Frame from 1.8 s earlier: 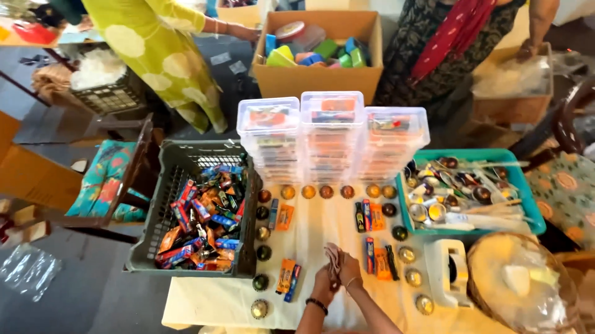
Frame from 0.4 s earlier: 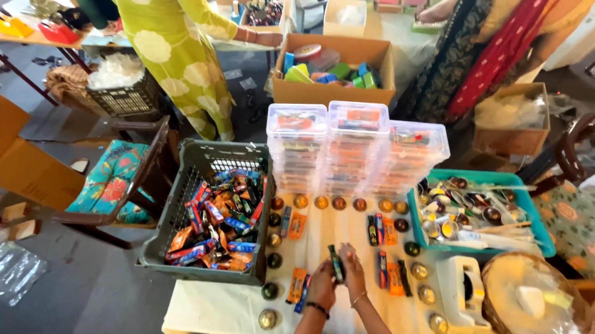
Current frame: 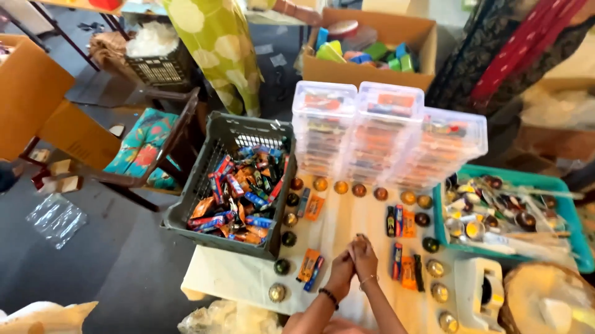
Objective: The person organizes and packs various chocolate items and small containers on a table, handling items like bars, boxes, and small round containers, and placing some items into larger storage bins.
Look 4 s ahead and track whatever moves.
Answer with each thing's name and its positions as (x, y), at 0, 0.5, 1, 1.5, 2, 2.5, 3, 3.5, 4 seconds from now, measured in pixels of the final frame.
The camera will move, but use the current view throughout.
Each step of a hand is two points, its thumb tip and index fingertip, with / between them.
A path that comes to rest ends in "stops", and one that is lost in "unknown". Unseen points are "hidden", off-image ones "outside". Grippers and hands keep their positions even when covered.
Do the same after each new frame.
small dark green bottle: (348, 260) (348, 268) (349, 275) (356, 279) (338, 276) hidden hidden hidden (331, 257)
pinkish brown cloth: (359, 245) (353, 270) (353, 274) (354, 277) (354, 280) (341, 258) (340, 263) hidden hidden
left hand: (353, 251)/(357, 249) (352, 277)/(356, 274) (353, 267)/(354, 264) (362, 270)/(363, 267) (340, 264)/(346, 271) (341, 257)/(350, 261) (338, 259)/(349, 257) (332, 261)/(337, 252) (327, 258)/(331, 256)
right hand: (352, 239)/(357, 238) (356, 257)/(350, 273) (359, 251)/(350, 271) (370, 253)/(354, 259) (361, 266)/(353, 281) (341, 252)/(334, 255) (345, 257)/(344, 253) (329, 258)/(332, 244) (326, 259)/(336, 244)

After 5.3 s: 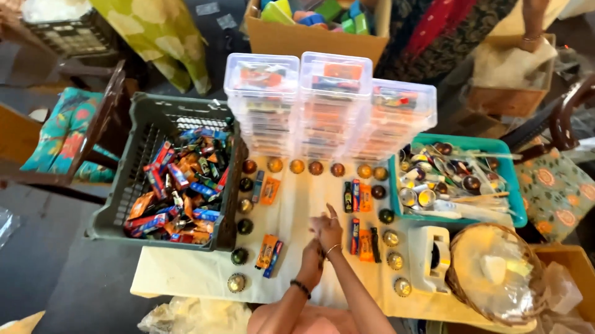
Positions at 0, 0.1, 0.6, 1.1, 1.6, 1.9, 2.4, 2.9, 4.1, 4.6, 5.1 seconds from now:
small dark green bottle: (320, 262) (322, 263) (286, 227) (277, 192) (269, 199) stops
pinkish brown cloth: (318, 225) (321, 227) (327, 263) (325, 258) (320, 252) (323, 261) (340, 266) hidden (367, 260) stops
clear plastic pouch: hidden hidden hidden hidden hidden hidden hidden hidden hidden (455, 246) (369, 211)
small white block: (494, 270) (494, 270) (494, 270) (494, 270) (494, 270) (494, 270) (494, 270) (494, 270) hidden (514, 280) (481, 267)
left hand: (318, 237)/(321, 244) (317, 249)/(326, 253) (292, 223)/(282, 214) (290, 223)/(281, 201) (322, 258)/(319, 249) (326, 269)/(327, 259) (337, 272)/(345, 256) (412, 282)/(418, 273) (472, 271)/(468, 272) (455, 248)/(451, 249) (381, 216)/(379, 210)
right hand: (324, 214)/(326, 205) (326, 218)/(323, 216) (330, 249)/(322, 251) (326, 246)/(321, 248) (326, 242)/(317, 237) (336, 275)/(335, 267) (414, 317)/(408, 309) (493, 294)/(503, 281) unknown

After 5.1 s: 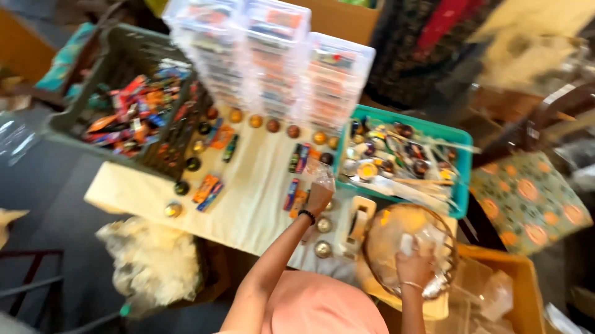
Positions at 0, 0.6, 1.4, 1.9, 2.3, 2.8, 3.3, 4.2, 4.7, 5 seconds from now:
small dark green bottle: (230, 148) (230, 148) (230, 148) (228, 136) (236, 124) (254, 185) (255, 181) (260, 160) (254, 145) (235, 130)
clear plastic pouch: (321, 174) (260, 192) (248, 156) (253, 150) (247, 139) (249, 141) (256, 148) (232, 143) stops
small white block: (407, 245) (398, 224) stops
left hand: (331, 181)/(331, 176) (259, 190)/(262, 190) (249, 180)/(246, 164) (260, 186)/(263, 182) (260, 175)/(265, 169) (258, 177)/(259, 166) (257, 171)/(261, 168) (250, 171)/(249, 172) (251, 169)/(253, 167) (246, 148)/(247, 145)
right hand: (397, 252)/(412, 232) (273, 192)/(275, 191) (273, 172)/(280, 171) (235, 130)/(247, 128) (252, 146)/(256, 140) (268, 212)/(273, 208) (277, 207)/(279, 207) (289, 184)/(289, 186) (292, 182)/(285, 182) (291, 183)/(293, 185)

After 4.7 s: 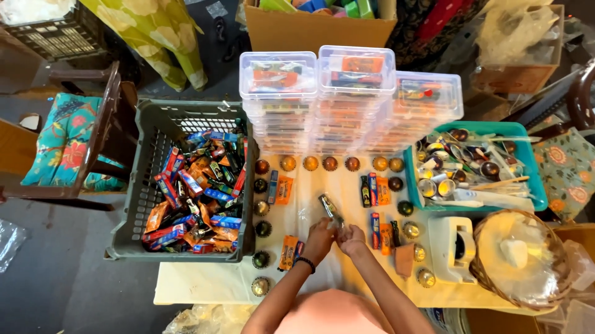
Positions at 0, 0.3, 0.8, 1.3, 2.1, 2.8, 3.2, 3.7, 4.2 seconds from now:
orange packet: (284, 190) (284, 190) (302, 208) (324, 229) (362, 248) (322, 218) stops
small blue and red box: (272, 186) (272, 186) (272, 186) (272, 186) (272, 186) (272, 186) (273, 185) (295, 186) (332, 280)
left hand: (334, 237)/(335, 233) (311, 210)/(309, 207) (297, 197)/(300, 193) (319, 231)/(310, 223) (336, 246)/(327, 236) (297, 218)/(294, 205) (290, 192)/(289, 184) (302, 198)/(306, 185) (335, 271)/(339, 253)
right hand: (351, 224)/(343, 226) (360, 229)/(360, 230) (352, 222)/(347, 218) (336, 228)/(334, 226) (367, 254)/(369, 252) (333, 226)/(334, 226) (333, 231)/(335, 230) (357, 239)/(355, 232) (356, 277)/(349, 263)

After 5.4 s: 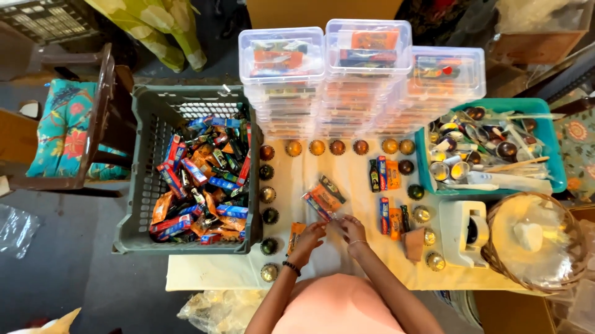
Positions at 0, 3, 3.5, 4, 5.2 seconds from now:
left hand: (323, 229)/(326, 223) (385, 309)/(377, 300) (368, 299)/(361, 296) (369, 277)/(373, 262) (335, 221)/(333, 220)

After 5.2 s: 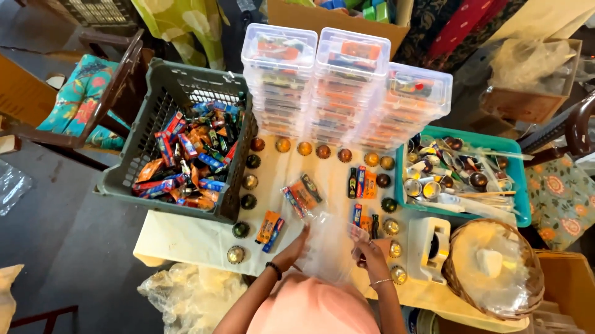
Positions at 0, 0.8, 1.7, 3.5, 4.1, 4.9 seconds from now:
small dark green bottle: (311, 187) (314, 199) (321, 244) (323, 243) (320, 245) (320, 226)
orange packet: (303, 195) (306, 208) (310, 247) (299, 278) (307, 251) (313, 236)
small blue and red box: (294, 202) (298, 216) (298, 248) (287, 284) (295, 254) (308, 246)
clear plastic pouch: (303, 198) (306, 210) (311, 251) (301, 284) (309, 254) (314, 236)
clear plastic lidded box: (330, 247) (351, 237) (324, 199) (317, 195) stops
left hand: (311, 226)/(312, 229) (311, 234)/(316, 239) (305, 259)/(297, 257) outside (288, 255)/(283, 256) (297, 253)/(300, 252)
right hand: (360, 241)/(359, 247) (376, 240)/(370, 247) (350, 181)/(347, 186) (361, 250)/(357, 247) (329, 244)/(332, 245) (332, 223)/(332, 222)

